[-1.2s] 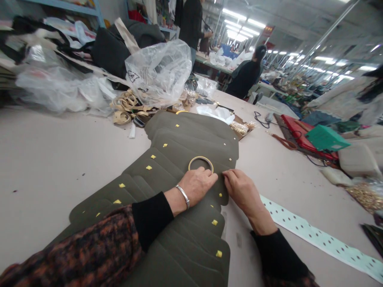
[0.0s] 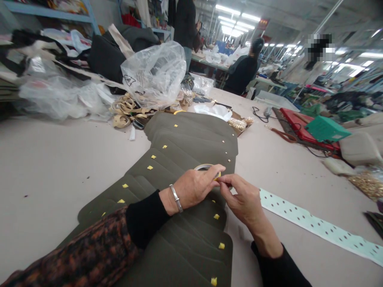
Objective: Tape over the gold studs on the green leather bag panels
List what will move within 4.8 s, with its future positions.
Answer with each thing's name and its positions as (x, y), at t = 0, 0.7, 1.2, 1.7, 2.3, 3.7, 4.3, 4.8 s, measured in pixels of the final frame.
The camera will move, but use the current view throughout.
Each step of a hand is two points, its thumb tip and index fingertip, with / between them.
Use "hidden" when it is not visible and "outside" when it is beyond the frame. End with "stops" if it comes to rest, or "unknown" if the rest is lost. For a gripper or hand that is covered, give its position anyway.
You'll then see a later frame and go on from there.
roll of yellow tape: (206, 172) (201, 159) (199, 163) (199, 163) (199, 164) (211, 172) (204, 166) (203, 167)
left hand: (219, 184)/(225, 170) (213, 171)/(212, 173) (209, 174)/(209, 177) (209, 175)/(208, 177) (209, 176)/(210, 177) (223, 180)/(222, 184) (212, 179)/(213, 181) (211, 179)/(212, 181)
right hand: (223, 183)/(218, 183) (233, 175)/(233, 176) (228, 185)/(228, 189) (227, 184)/(224, 184) (226, 182)/(225, 188) (229, 179)/(225, 179) (229, 174)/(227, 175) (232, 178)/(229, 177)

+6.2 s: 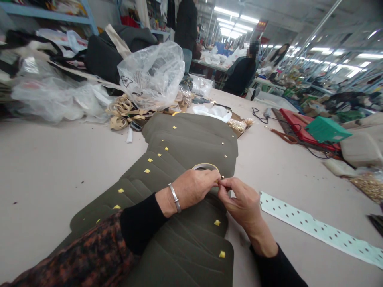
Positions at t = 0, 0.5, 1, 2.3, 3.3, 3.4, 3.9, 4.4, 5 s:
roll of yellow tape: (206, 172) (208, 170) (201, 163) (203, 165) (203, 170) (203, 171) (204, 172) (202, 172) (203, 169)
left hand: (216, 183)/(216, 185) (220, 181)/(217, 184) (211, 176)/(210, 178) (211, 177)/(211, 179) (213, 180)/(218, 179) (216, 182)/(225, 172) (217, 185)/(224, 173) (214, 182)/(216, 182) (215, 181)/(214, 182)
right hand: (224, 186)/(219, 188) (228, 176)/(228, 180) (224, 178)/(222, 180) (230, 180)/(227, 178) (224, 188)/(220, 192) (227, 181)/(223, 177) (222, 184)/(217, 185) (222, 183)/(219, 185) (231, 173)/(231, 176)

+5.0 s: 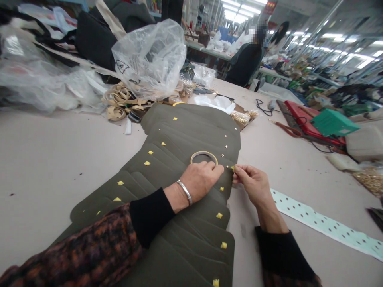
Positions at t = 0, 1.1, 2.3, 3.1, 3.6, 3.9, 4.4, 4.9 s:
roll of yellow tape: (204, 162) (202, 161) (207, 164) (199, 153) (196, 158) stops
left hand: (217, 174)/(216, 175) (213, 174)/(212, 176) (217, 176)/(223, 167) (210, 164)/(209, 166) (207, 170)/(207, 171) stops
right hand: (233, 166)/(233, 169) (227, 169)/(223, 168) (224, 175)/(219, 178) (226, 168)/(225, 170) (221, 176)/(222, 183) (218, 179)/(216, 185) (219, 178)/(217, 168) (215, 180)/(214, 184)

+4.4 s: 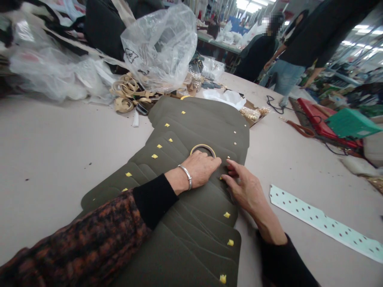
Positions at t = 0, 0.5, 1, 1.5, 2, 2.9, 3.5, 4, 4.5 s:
roll of yellow tape: (203, 155) (206, 154) (214, 159) (215, 162) (211, 158) (206, 155) (207, 155) (197, 153) hidden
left hand: (215, 168)/(214, 168) (216, 167)/(217, 168) (227, 170)/(238, 154) (227, 173)/(234, 162) (225, 166)/(223, 168) (217, 167)/(217, 170) (215, 167)/(217, 170) (209, 160)/(217, 163) (138, 132)/(145, 118)
right hand: (227, 175)/(225, 165) (223, 177)/(221, 181) (234, 171)/(227, 168) (235, 173)/(229, 173) (233, 168)/(228, 167) (228, 159)/(227, 159) (230, 162)/(225, 162) (227, 158)/(226, 162) (218, 149)/(217, 145)

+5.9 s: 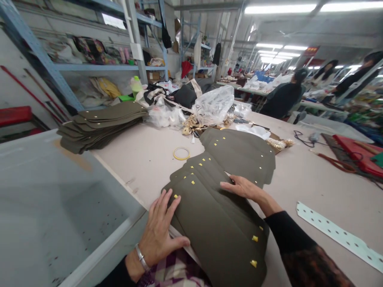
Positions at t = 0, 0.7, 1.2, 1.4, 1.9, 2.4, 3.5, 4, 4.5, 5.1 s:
stack of green leather panels: (212, 214) (222, 239) (228, 224) (226, 223) (241, 221) (237, 216) (238, 227) (238, 224) (238, 222) (235, 220)
green leather panel with beige backing: hidden hidden hidden hidden hidden hidden (241, 202) hidden hidden (236, 190)
left hand: (189, 239)/(180, 198) (188, 237)/(173, 190) (199, 232)/(182, 173) (192, 233)/(175, 173) (219, 221)/(225, 196) (220, 223)/(239, 195) (226, 221)/(250, 196) (226, 220)/(244, 199) (226, 217)/(240, 200) (227, 220)/(246, 206)
right hand: (222, 183)/(224, 183) (228, 237)/(214, 201) (255, 235)/(238, 200) (253, 235)/(239, 201) (332, 237)/(335, 207) (317, 245)/(304, 221) (273, 217)/(267, 204) (337, 257)/(287, 226) (282, 286)/(306, 237) (267, 271)/(270, 234)

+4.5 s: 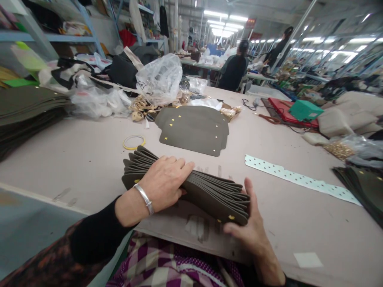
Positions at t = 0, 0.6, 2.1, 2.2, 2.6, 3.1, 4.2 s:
stack of green leather panels: (189, 190) (187, 190) (186, 194) (187, 194) (182, 193) (184, 191) (182, 186)
green leather panel with beige backing: hidden (188, 162) (184, 164) (184, 165) (186, 166) (192, 146) hidden
left hand: (182, 189)/(193, 170) (184, 192)/(198, 173) (188, 188)/(188, 185) (188, 188)/(188, 186) (187, 187)/(187, 188) (182, 185)/(190, 183) (179, 183)/(187, 180)
right hand: (229, 223)/(246, 180) (220, 218)/(222, 189) (204, 181)/(192, 166) unknown

